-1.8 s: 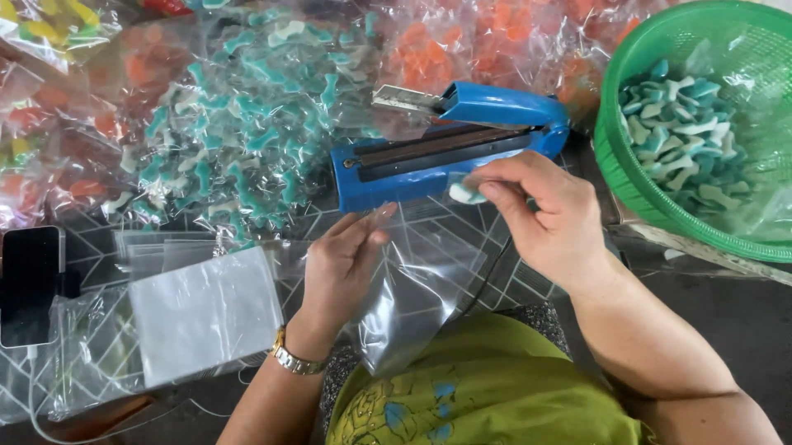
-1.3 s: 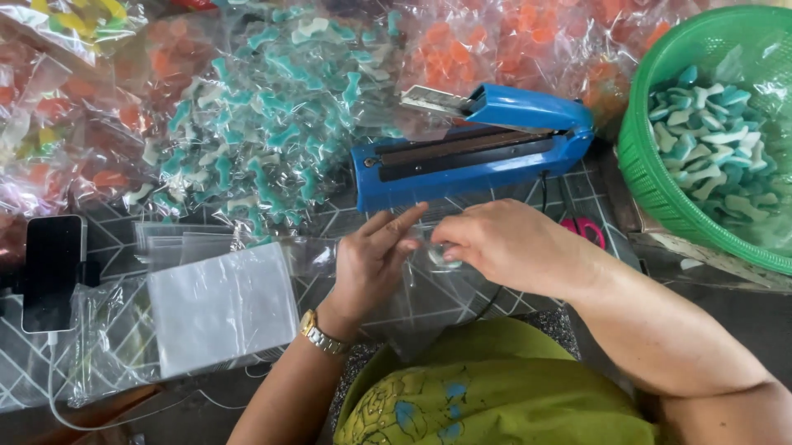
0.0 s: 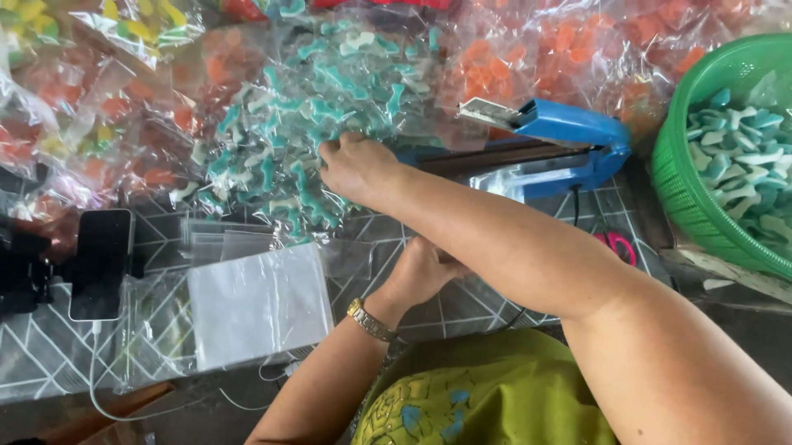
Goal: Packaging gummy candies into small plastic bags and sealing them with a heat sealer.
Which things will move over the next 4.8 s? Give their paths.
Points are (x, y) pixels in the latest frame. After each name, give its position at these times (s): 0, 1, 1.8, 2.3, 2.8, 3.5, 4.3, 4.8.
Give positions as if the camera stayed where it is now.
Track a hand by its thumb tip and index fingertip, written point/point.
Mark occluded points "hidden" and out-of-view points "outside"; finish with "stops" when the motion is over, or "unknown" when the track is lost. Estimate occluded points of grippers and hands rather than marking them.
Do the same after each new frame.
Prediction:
clear plastic bag: (493, 198) (500, 257) (489, 245) (490, 239) (477, 221) (475, 219) (481, 227) (479, 231)
pair of wrapped teal-and-white gummies: (327, 158) (541, 163) (575, 157) (532, 209) (495, 230) (472, 224) (483, 237) (485, 245)
left hand: (478, 269)/(469, 231) (477, 277)/(489, 249) (458, 255)/(450, 247) (461, 249)/(450, 243) (452, 238)/(435, 240) (439, 227)/(422, 229) (456, 241)/(446, 239) (460, 240)/(441, 247)
right hand: (340, 167)/(342, 167) (570, 147)/(555, 123) (609, 137)/(617, 121) (547, 200)/(526, 185) (491, 259)/(484, 211) (529, 271)/(501, 262) (525, 206)/(523, 191) (481, 199)/(481, 180)

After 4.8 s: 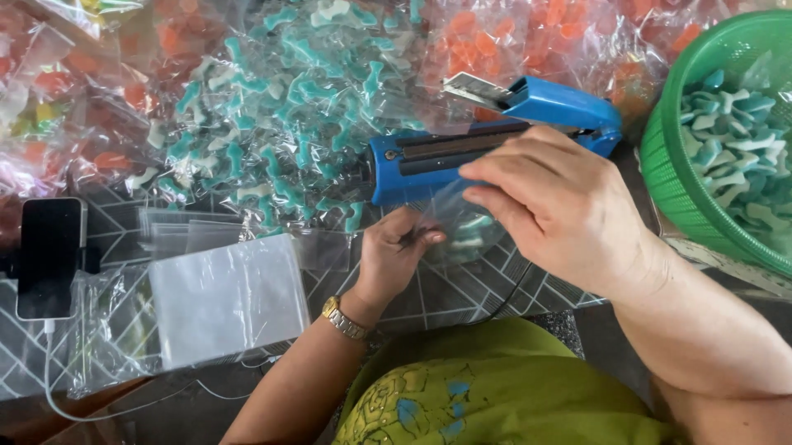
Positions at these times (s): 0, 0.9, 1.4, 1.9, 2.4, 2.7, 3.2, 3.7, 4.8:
clear plastic bag: (460, 225) (454, 234) (472, 233) (472, 234) (438, 241) (464, 243) (462, 237) (459, 235) (416, 203)
small bunch of wrapped teal gummies: hidden (307, 105) (551, 145) (481, 206) (423, 247) (464, 246) hidden hidden hidden
handful of wrapped teal gummies: hidden hidden hidden hidden hidden hidden (337, 107) (462, 143) (565, 204)
left hand: (442, 232)/(422, 239) (440, 222)/(433, 223) (447, 235)/(443, 237) (448, 239)/(440, 237) (466, 271)/(460, 245) (469, 272)/(458, 241) (465, 267)/(447, 244) (462, 266)/(453, 237) (432, 228)/(414, 211)
right hand: (460, 195)/(460, 174) (303, 126)/(291, 107) (555, 169)/(512, 149) (481, 220)/(459, 191) (444, 248)/(440, 259) (343, 120)/(329, 101) (358, 110)/(329, 102) (457, 164)/(464, 109) (547, 218)/(548, 188)

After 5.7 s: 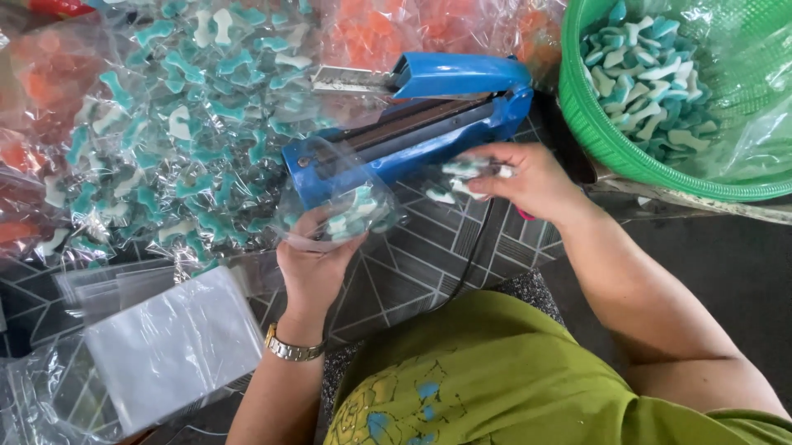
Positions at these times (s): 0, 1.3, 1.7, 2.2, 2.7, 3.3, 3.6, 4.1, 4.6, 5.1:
clear plastic bag: (340, 200) (395, 240) (397, 231) (402, 234) (398, 228) (395, 227) (385, 240) (368, 243) (386, 226) (408, 257)
handful of wrapped teal gummies: (468, 177) (393, 152) (410, 165) (423, 184) (387, 203) (386, 210) (366, 232) (364, 252) hidden hidden
left hand: (368, 224)/(342, 212) (390, 276)/(390, 255) (394, 262)/(388, 213) (395, 263)/(389, 234) (393, 259)/(380, 215) (392, 263)/(375, 207) (410, 267)/(383, 201) (414, 280)/(400, 241) (405, 267)/(391, 216) (375, 254)/(378, 239)
right hand: (469, 188)/(465, 155) (410, 168)/(364, 137) (422, 181)/(385, 161) (432, 189)/(418, 195) (400, 220)/(374, 180) (386, 230)/(375, 178) (389, 246)/(379, 230) (383, 261)/(368, 236) (408, 242)/(397, 170) (416, 212)/(409, 217)

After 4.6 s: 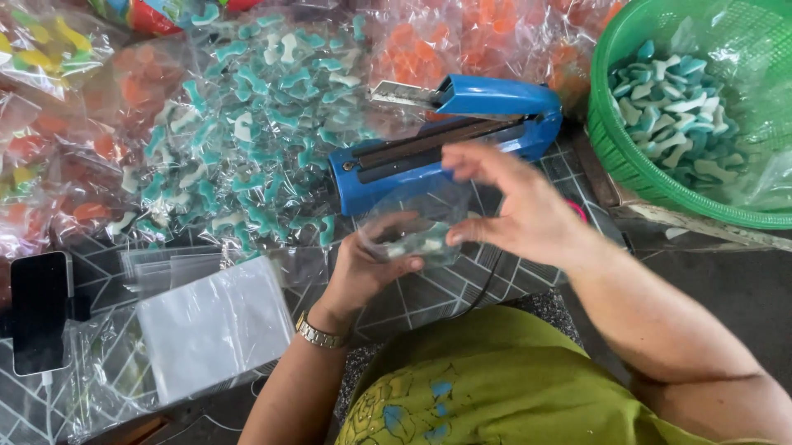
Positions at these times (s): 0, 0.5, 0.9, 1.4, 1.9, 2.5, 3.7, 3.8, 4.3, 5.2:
clear plastic bag: (417, 229) (435, 260) (437, 230) (455, 251) (487, 229) (436, 238) (432, 235) (432, 234) (432, 222) (426, 163)
left hand: (432, 268)/(422, 220) (405, 254)/(409, 240) (398, 232)/(378, 208) (425, 268)/(402, 228) (462, 284)/(444, 249) (401, 237)/(407, 225) (423, 238)/(431, 239) (419, 237)/(428, 240) (385, 210)/(385, 222) (437, 194)/(428, 202)
right hand: (438, 241)/(434, 175) (445, 219)/(438, 223) (470, 187)/(458, 190) (487, 171)/(476, 191) (516, 150)/(445, 156) (473, 208)/(453, 192) (448, 208)/(430, 214) (446, 206)/(429, 216) (483, 175)/(458, 198) (420, 229)/(399, 186)

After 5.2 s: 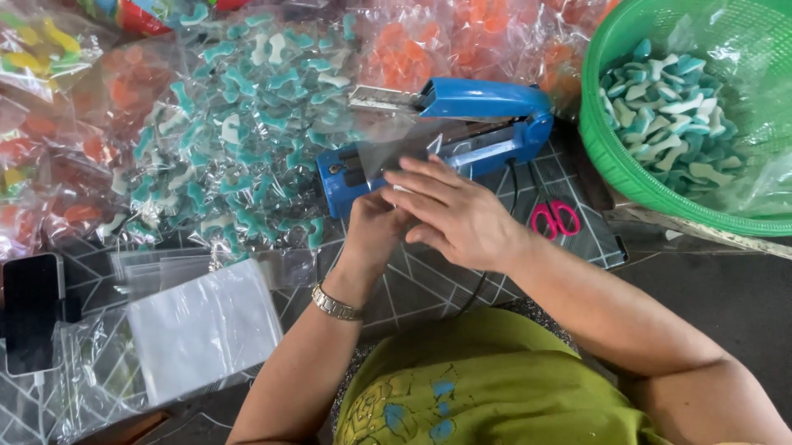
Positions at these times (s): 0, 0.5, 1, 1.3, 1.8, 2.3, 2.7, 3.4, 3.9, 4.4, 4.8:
clear plastic bag: (415, 167) (418, 203) (418, 205) (417, 198) (426, 190) (428, 192) (432, 188) (430, 189) (432, 201) (436, 199) (440, 206)
left hand: (427, 198)/(419, 206) (423, 214)/(415, 209) (429, 205)/(430, 216) (434, 205)/(433, 210) (431, 203)/(437, 214) (436, 204)/(439, 219) (438, 202)/(440, 217) (436, 203)/(441, 213) (439, 208)/(436, 210) (444, 205)/(436, 206) (441, 205)/(445, 213)
right hand: (406, 235)/(386, 192) (399, 209)/(366, 153) (391, 196)/(362, 155) (397, 200)/(379, 147) (390, 29)/(392, 29) (369, 78)/(376, 52) (371, 74)/(378, 52) (431, 39)/(428, 40) (411, 226)/(378, 180) (387, 172)/(363, 134) (384, 160)/(370, 153)

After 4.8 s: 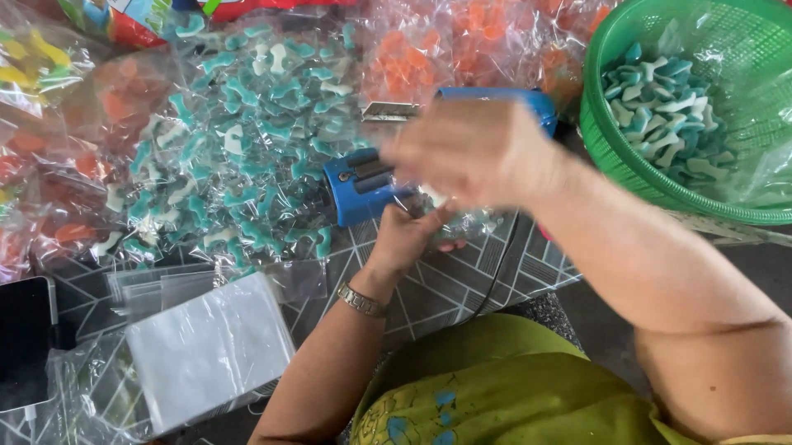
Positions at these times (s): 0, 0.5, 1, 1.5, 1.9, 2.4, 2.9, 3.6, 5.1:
clear plastic bag: (452, 210) (456, 194) (456, 193) (461, 200) stops
right hand: (407, 165)/(390, 158) (418, 53)/(424, 6) (401, 82)/(412, 33) (409, 78)/(413, 31) (405, 81)/(412, 37) (394, 102)/(406, 37) (394, 98)/(409, 37) (395, 95)/(410, 38) (401, 88)/(420, 42)

